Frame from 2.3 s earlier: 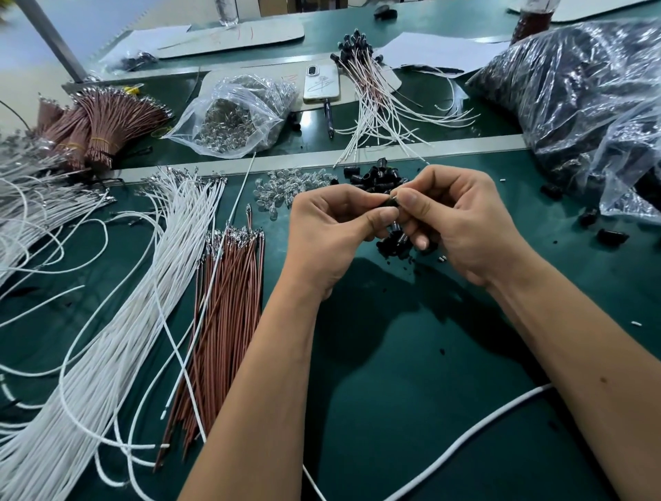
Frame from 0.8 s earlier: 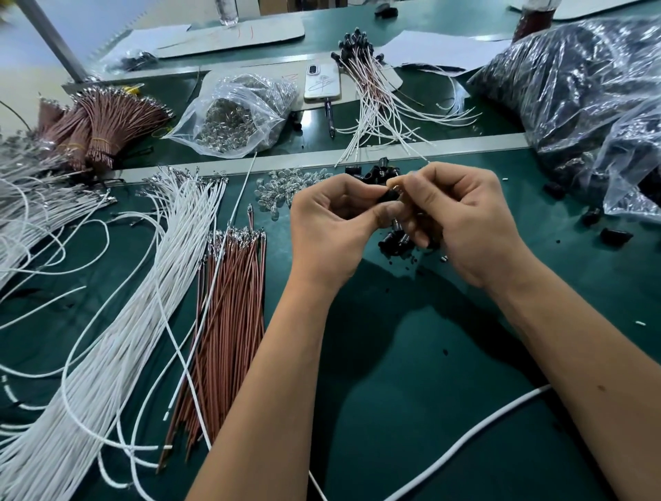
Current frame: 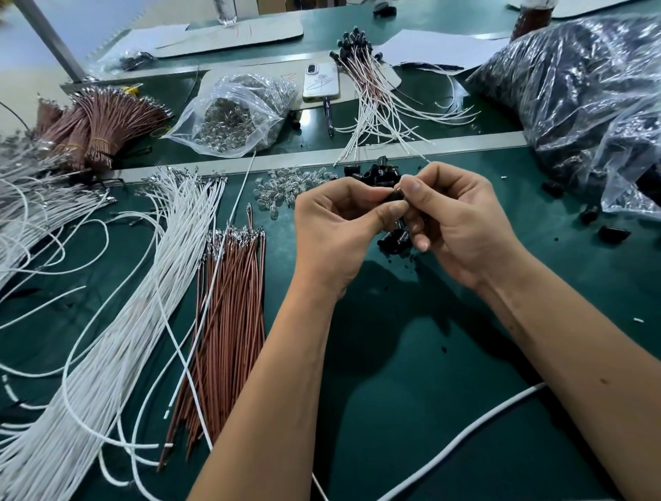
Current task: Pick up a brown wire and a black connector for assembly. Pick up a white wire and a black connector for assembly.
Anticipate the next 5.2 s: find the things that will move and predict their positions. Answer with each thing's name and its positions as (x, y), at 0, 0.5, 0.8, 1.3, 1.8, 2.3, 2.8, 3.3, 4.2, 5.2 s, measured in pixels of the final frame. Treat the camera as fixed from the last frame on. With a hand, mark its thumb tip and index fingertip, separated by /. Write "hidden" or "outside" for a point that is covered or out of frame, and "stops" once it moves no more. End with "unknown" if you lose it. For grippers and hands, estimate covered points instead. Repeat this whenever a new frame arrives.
black connector with white and brown wires: (395, 196) (389, 173) (392, 173) (386, 174) (374, 136) (411, 73) (369, 72) hidden hidden hidden
left hand: (400, 213)/(390, 204) (396, 189)/(385, 184) (398, 188)/(385, 186) (390, 192)/(380, 190) (385, 84)/(365, 98) (437, 101)/(440, 106) (389, 105)/(390, 107) (329, 138)/(332, 141) (278, 194)/(287, 191) (213, 196)/(205, 191)
right hand: (402, 182)/(412, 199) (414, 166)/(399, 148) (405, 170)/(397, 137) (398, 175)/(388, 155) (358, 165)/(361, 186) (384, 30)/(374, 48) (362, 57)/(372, 61) (324, 115)/(325, 120) (349, 250)/(348, 229) (248, 261)/(274, 258)

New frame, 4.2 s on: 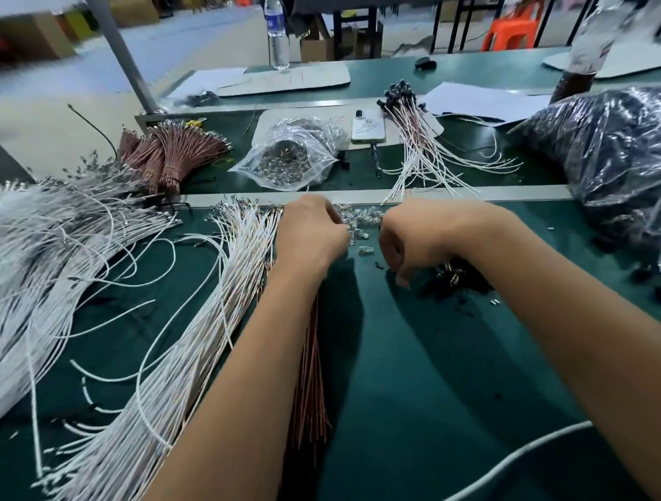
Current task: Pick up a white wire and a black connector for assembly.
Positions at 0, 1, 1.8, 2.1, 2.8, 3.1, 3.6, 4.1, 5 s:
brown wire: hidden (308, 325) (430, 208) (485, 202) (552, 184) (553, 183) (558, 200) (562, 202) (575, 213)
black connector: hidden hidden hidden (449, 234) (431, 246) (430, 244) (439, 241) (438, 241) (455, 230)
left hand: (335, 229)/(344, 226) (280, 227)/(275, 223) (420, 238)/(415, 230) (456, 248)/(443, 230) (440, 263)/(432, 246) (436, 259)/(433, 241) (442, 253)/(441, 239) (442, 252)/(435, 243) (448, 231)/(444, 238)
right hand: (399, 286)/(400, 266) (304, 289)/(328, 288) (444, 167)/(443, 177) (468, 216)/(470, 219) (514, 194)/(517, 197) (514, 195)/(517, 196) (477, 216)/(487, 210) (472, 220)/(482, 217) (465, 221)/(479, 221)

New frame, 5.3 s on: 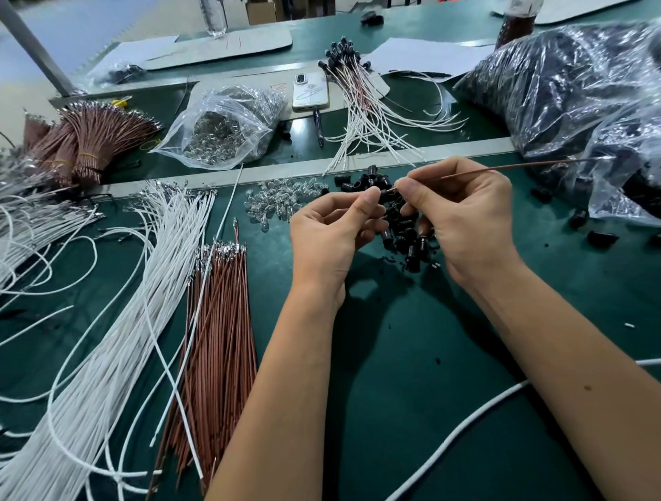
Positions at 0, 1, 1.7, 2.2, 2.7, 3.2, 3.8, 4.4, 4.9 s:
brown wire: (502, 167) (504, 164) (500, 156) (478, 169) (468, 159) (461, 157) (462, 160) (455, 163) (439, 177)
left hand: (378, 195)/(375, 204) (392, 212)/(381, 200) (389, 203)/(378, 201) (394, 196)/(378, 192) (381, 196)/(379, 195) (365, 190)/(373, 204) (374, 197)/(379, 199) stops
right hand: (396, 183)/(410, 182) (402, 185)/(415, 186) (405, 177)/(421, 180) (396, 188)/(410, 190) (390, 186)/(385, 188) (393, 189)/(389, 195) (401, 182)/(396, 195) (397, 185)/(396, 199) (401, 181)/(399, 202)

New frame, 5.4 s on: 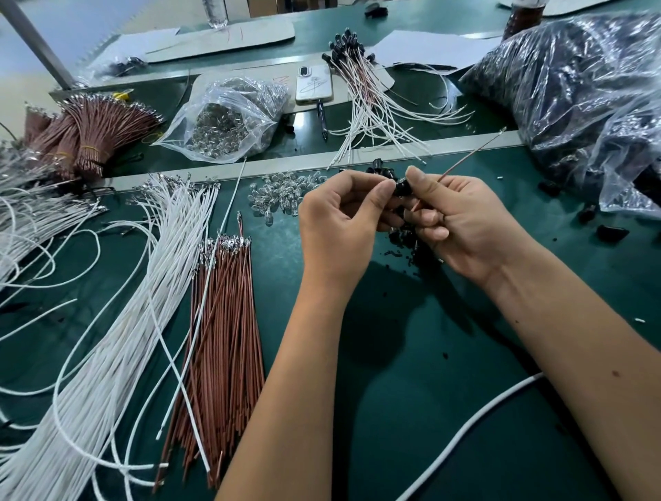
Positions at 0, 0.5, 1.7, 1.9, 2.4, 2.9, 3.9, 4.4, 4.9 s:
brown wire: (449, 171) (453, 170) (454, 161) (451, 162) (474, 158) (475, 152) (460, 160) (458, 163) (454, 165)
black connector: (403, 187) (403, 190) (399, 196) (397, 197) (441, 160) (413, 171) (409, 174) (402, 177) (402, 183)
left hand: (385, 187)/(387, 190) (381, 193)/(386, 195) (381, 201)/(385, 203) (382, 204)/(384, 209) (357, 189)/(364, 193) (384, 191)/(389, 193) (386, 192)/(401, 192) (398, 190)/(388, 188) (396, 196)/(388, 198)
right hand: (407, 171)/(408, 195) (407, 174)/(412, 196) (404, 175)/(404, 194) (402, 177)/(400, 194) (447, 149)/(437, 161) (424, 158)/(413, 167) (419, 160)/(407, 171) (417, 162)/(410, 179) (412, 166)/(404, 183)

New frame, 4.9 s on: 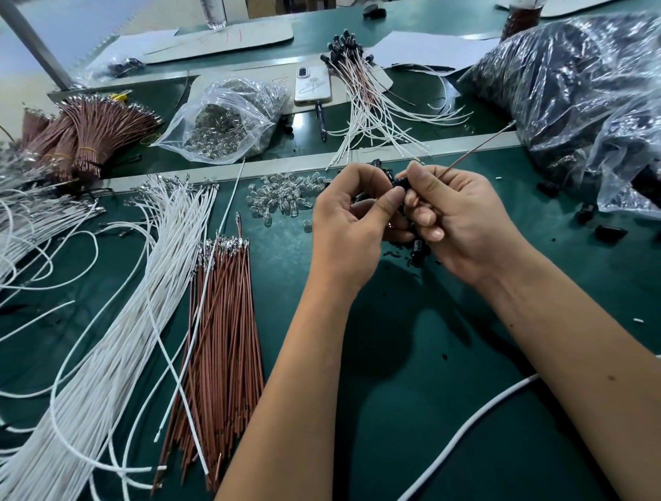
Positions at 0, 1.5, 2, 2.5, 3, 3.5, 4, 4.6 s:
brown wire: (452, 165) (457, 159) (498, 155) (500, 152) (514, 150) (506, 147) (506, 142) (507, 126)
black connector: (401, 184) (402, 178) (384, 190) (378, 190) (377, 191) (396, 194) stops
left hand: (395, 196)/(386, 199) (399, 192)/(391, 193) (377, 201)/(369, 190) (375, 204)/(373, 189) (376, 202)/(377, 190) (386, 198)/(393, 203) (384, 190)/(407, 204) (381, 199)/(400, 197)
right hand: (411, 167)/(402, 184) (408, 172)/(396, 184) (414, 181)/(408, 167) (413, 178)/(417, 166) (407, 177)/(416, 170) (403, 175)/(419, 173) (414, 168)/(420, 162) (414, 165)/(420, 160)

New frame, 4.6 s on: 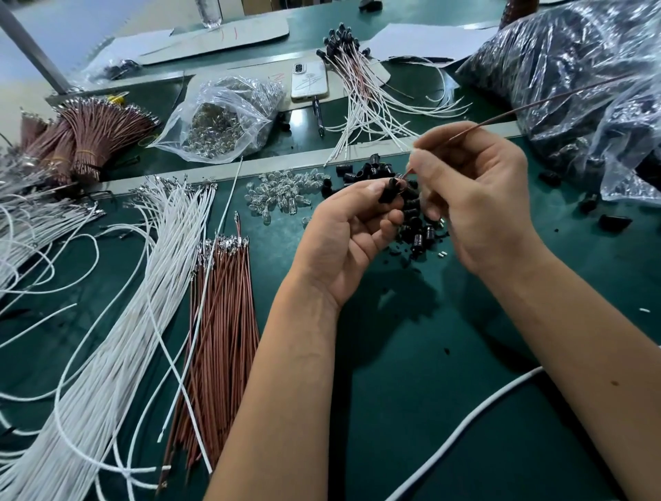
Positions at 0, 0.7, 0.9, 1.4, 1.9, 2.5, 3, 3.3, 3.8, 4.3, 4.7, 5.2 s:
brown wire: (506, 115) (475, 140) (494, 142) (467, 151) (516, 129) (520, 142) (521, 147) (513, 154) (490, 158) (492, 155) (488, 149) (493, 142)
black connector: (390, 191) (396, 183) (378, 181) (381, 182) (376, 178) (381, 182) (386, 183) (391, 185) (397, 186) (385, 181) (388, 179) (391, 181)
left hand: (380, 193)/(399, 191) (392, 189)/(392, 189) (377, 186)/(382, 182) (375, 187)/(388, 178) (369, 185)/(367, 179) (375, 196)/(371, 182) (382, 197)/(371, 181) (390, 200)/(377, 181) (396, 201)/(387, 184) (381, 198)/(369, 178) (388, 197)/(378, 184) (386, 197)/(376, 183)
right hand: (412, 158)/(418, 153) (401, 167)/(402, 179) (415, 158)/(416, 171) (398, 170)/(394, 167) (401, 162)/(406, 178) (407, 163)/(417, 155) (403, 169)/(416, 168) (400, 167)/(418, 169) (406, 164)/(414, 188) (400, 175)/(403, 173) (401, 171)/(407, 172) (403, 169)/(404, 175)

